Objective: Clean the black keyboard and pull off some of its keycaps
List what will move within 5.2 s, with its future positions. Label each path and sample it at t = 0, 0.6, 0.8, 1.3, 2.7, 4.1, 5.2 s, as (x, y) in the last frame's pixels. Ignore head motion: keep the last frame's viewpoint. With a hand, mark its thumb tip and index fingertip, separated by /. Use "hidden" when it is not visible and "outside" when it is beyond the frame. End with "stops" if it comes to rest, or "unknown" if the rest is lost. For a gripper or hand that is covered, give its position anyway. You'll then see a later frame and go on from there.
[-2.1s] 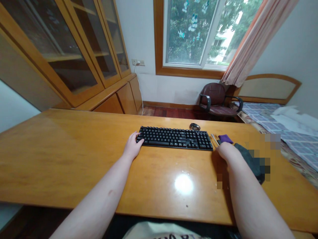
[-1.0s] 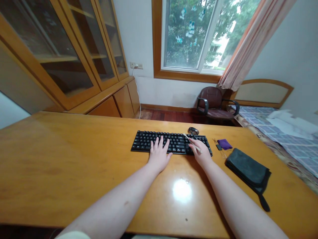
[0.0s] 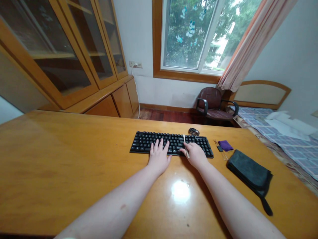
pale toothbrush: (186, 146) (190, 154) (190, 159) (200, 151) hidden (202, 149) (209, 154)
right hand: (180, 149)/(182, 144) (186, 154)/(189, 160) (184, 160)/(190, 164) (196, 152)/(194, 152) unknown

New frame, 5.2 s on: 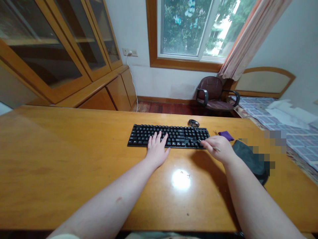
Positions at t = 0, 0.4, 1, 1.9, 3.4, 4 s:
pale toothbrush: (209, 145) (217, 138) (214, 145) (218, 141) (202, 147) (208, 148)
right hand: (201, 143)/(207, 151) (212, 138)/(212, 140) (217, 143)/(216, 145) (222, 137)/(219, 140) (208, 146)/(204, 146) (213, 149)/(215, 152)

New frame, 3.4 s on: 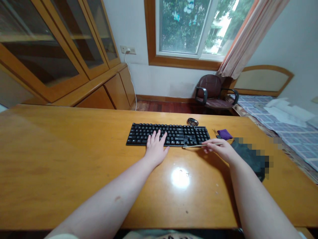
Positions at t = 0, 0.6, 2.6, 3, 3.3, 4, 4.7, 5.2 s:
pale toothbrush: (201, 145) (207, 147) hidden (223, 132) (214, 138) (218, 147) (217, 146) (204, 142)
right hand: (207, 144)/(203, 144) (212, 147)/(213, 150) unknown

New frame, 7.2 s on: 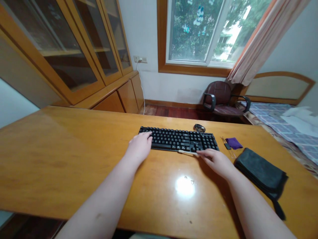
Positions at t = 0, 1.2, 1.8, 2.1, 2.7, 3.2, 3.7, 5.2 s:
pale toothbrush: (191, 153) (163, 149) (158, 149) (180, 139) (181, 131) (199, 130) (196, 132) hidden
left hand: (151, 137)/(152, 133) (139, 135)/(140, 131) (141, 134)/(141, 132) (139, 134)/(140, 131) stops
right hand: (203, 156)/(197, 154) (173, 154)/(166, 151) (169, 153)/(162, 151) (191, 144)/(184, 140) (190, 132)/(187, 132) (205, 129)/(205, 129) (205, 138)/(202, 136) unknown

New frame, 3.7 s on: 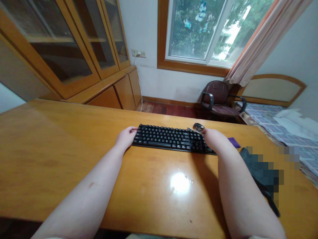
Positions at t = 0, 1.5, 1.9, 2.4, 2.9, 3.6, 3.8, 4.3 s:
pale toothbrush: (197, 131) hidden (189, 125) (175, 135) (175, 132) (161, 131) (159, 131) hidden

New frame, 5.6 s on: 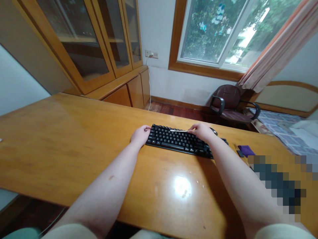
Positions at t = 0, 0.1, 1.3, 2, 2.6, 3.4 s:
pale toothbrush: (182, 131) (183, 131) (213, 138) (195, 140) (191, 141) (177, 132)
right hand: (188, 131)/(190, 132) (189, 132)/(192, 132) (223, 140)/(224, 142) (205, 146)/(203, 143) (197, 159)/(193, 148) (182, 145)/(180, 137)

